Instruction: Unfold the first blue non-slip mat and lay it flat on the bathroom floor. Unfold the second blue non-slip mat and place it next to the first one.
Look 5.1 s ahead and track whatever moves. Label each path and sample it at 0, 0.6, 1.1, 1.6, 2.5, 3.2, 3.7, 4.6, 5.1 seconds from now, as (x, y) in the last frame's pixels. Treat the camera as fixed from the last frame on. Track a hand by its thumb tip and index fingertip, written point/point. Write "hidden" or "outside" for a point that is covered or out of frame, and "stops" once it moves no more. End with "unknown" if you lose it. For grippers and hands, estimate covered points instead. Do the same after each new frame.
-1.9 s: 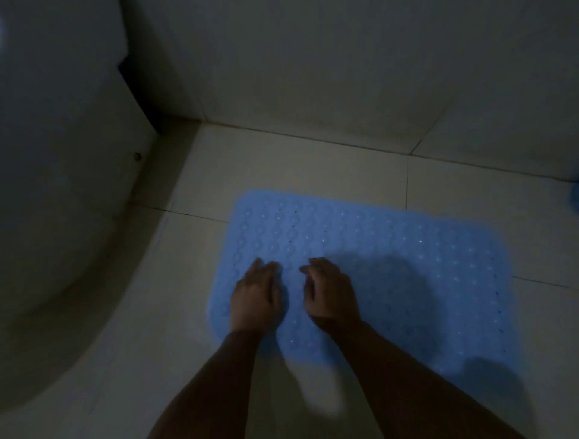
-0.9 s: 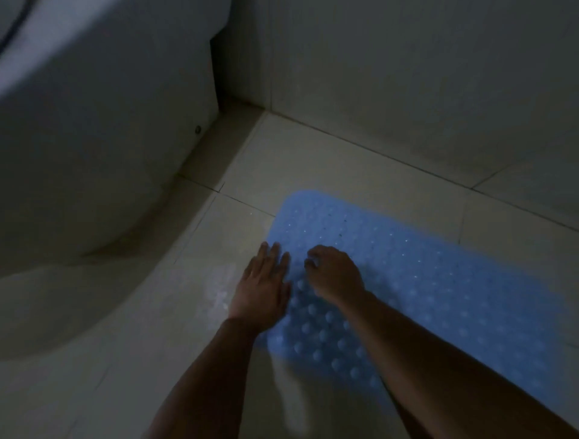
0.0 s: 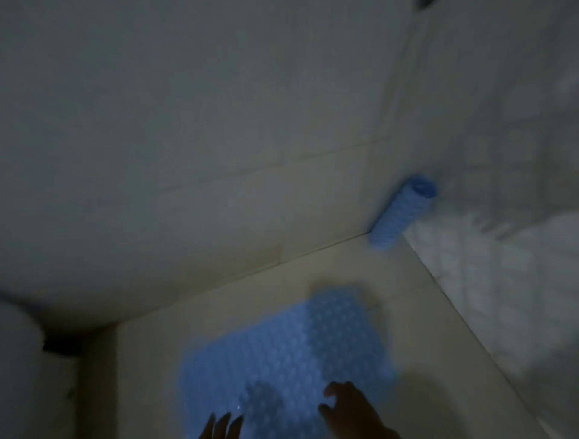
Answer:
blue non-slip bath mat: (403, 212) (403, 212) (383, 218) (395, 269) outside hidden hidden outside outside
left hand: (253, 428)/(252, 401) (433, 218)/(419, 201) (424, 205)/(406, 197) (457, 225)/(443, 203) unknown
right hand: (316, 408)/(313, 389) (469, 217)/(465, 206) (425, 222)/(423, 205) (466, 221)/(457, 221) unknown

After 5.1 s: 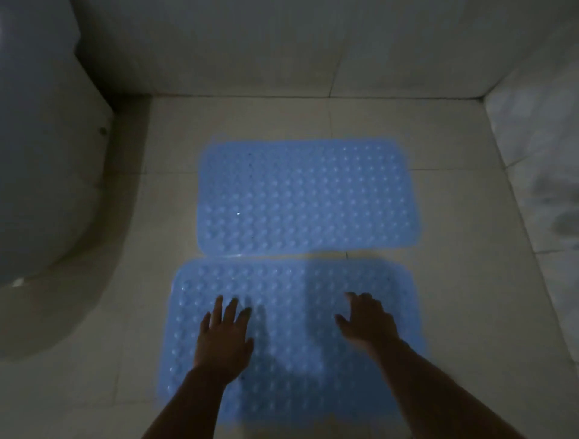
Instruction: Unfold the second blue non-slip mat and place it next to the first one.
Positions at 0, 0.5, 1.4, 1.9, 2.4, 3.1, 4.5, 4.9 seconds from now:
blue non-slip bath mat: (294, 333) (299, 327) (310, 322) (314, 321) (311, 317) stops
left hand: (248, 364)/(243, 328) (288, 315)/(268, 286) (306, 310)/(297, 286) (310, 310)/(300, 286) (251, 286)/(234, 259) (244, 277)/(237, 258) (298, 289)/(281, 262) (292, 277)/(283, 260)
right hand: (336, 313)/(349, 291) (332, 288)/(369, 272) (346, 280)/(381, 257) (350, 277)/(386, 255) (280, 259)/(294, 236) (249, 258)/(256, 235) (299, 245)/(304, 236) (306, 260)/(311, 245)

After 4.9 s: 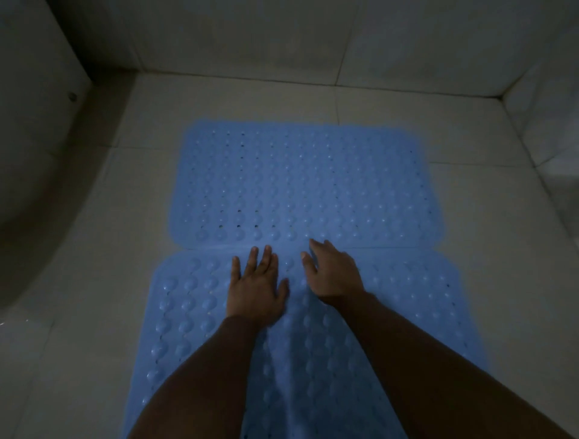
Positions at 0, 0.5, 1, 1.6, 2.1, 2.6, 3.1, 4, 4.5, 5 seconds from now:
left hand: (286, 277)/(275, 257) (266, 267)/(261, 251) (298, 260)/(294, 242) (368, 302)/(346, 265) (364, 259)/(357, 240) (341, 264)/(334, 248) (441, 299)/(435, 268) (438, 282)/(425, 261) (404, 314)/(397, 289) (442, 358)/(425, 307)
right hand: (305, 253)/(313, 237) (285, 283)/(309, 254) (333, 244)/(336, 234) (372, 245)/(374, 229) (381, 276)/(393, 253) (364, 286)/(392, 250) (455, 254)/(449, 251) (421, 318)/(439, 292) (429, 304)/(434, 288) (449, 278)/(443, 280)

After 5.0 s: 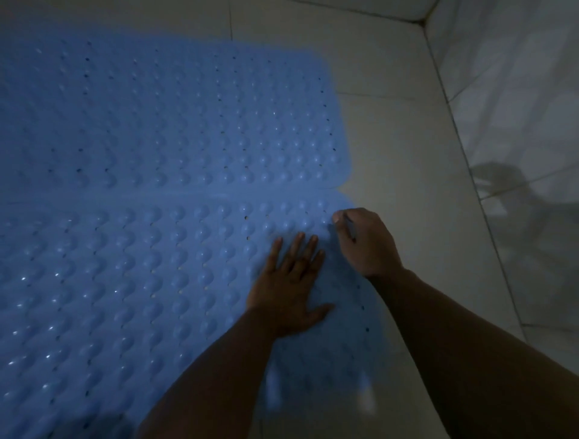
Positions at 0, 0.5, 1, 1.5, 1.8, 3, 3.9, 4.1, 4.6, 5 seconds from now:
left hand: (329, 303)/(318, 253) (230, 250)/(234, 232) (191, 256)/(190, 227) (247, 290)/(233, 243) (256, 303)/(236, 245) (135, 294)/(143, 254) (43, 276)/(71, 251) outside outside/(9, 257) (73, 303)/(48, 253)
right hand: (337, 218)/(337, 221) (254, 264)/(271, 247) (214, 291)/(251, 245) (285, 208)/(286, 206) (275, 222)/(275, 220) (146, 234)/(171, 220) (82, 250)/(106, 232) (30, 313)/(85, 263) (17, 309)/(73, 254) (47, 224)/(87, 196)

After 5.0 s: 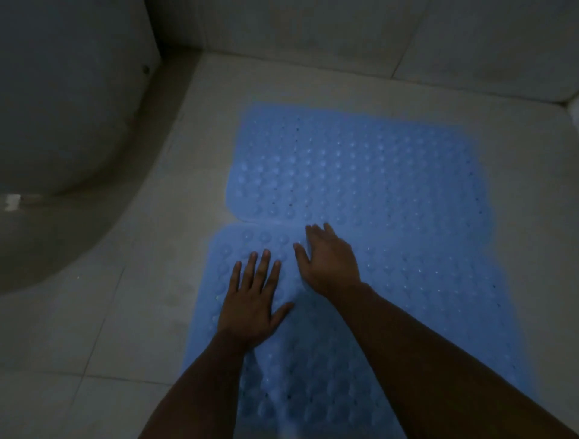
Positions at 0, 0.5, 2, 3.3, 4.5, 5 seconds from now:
left hand: (289, 302)/(275, 262) (273, 285)/(267, 267) (255, 338)/(239, 296) (255, 303)/(254, 277) (368, 322)/(363, 298) (360, 300)/(355, 277)
right hand: (298, 244)/(308, 228) (292, 262)/(293, 256) (268, 271)/(275, 255) (302, 311)/(305, 286) (376, 340)/(388, 309) (372, 352)/(390, 312)

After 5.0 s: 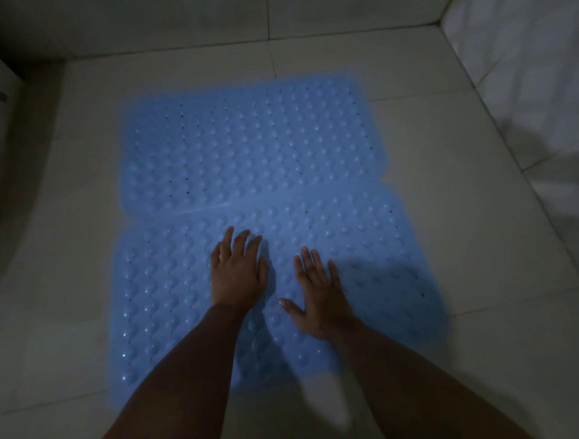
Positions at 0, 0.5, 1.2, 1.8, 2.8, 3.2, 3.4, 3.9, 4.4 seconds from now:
left hand: (261, 258)/(256, 239) (363, 284)/(349, 250) (360, 262)/(349, 245) (339, 250)/(332, 230) (421, 284)/(414, 254) (368, 263)/(371, 241) (346, 277)/(347, 255) (351, 291)/(348, 268) (380, 329)/(369, 288)
right hand: (283, 301)/(298, 261) (359, 210)/(361, 194) (378, 249)/(380, 242) (350, 282)/(368, 247) (427, 222)/(425, 221) (385, 289)/(396, 265) (368, 296)/(392, 265) (382, 250)/(394, 258) (371, 232)/(376, 237)

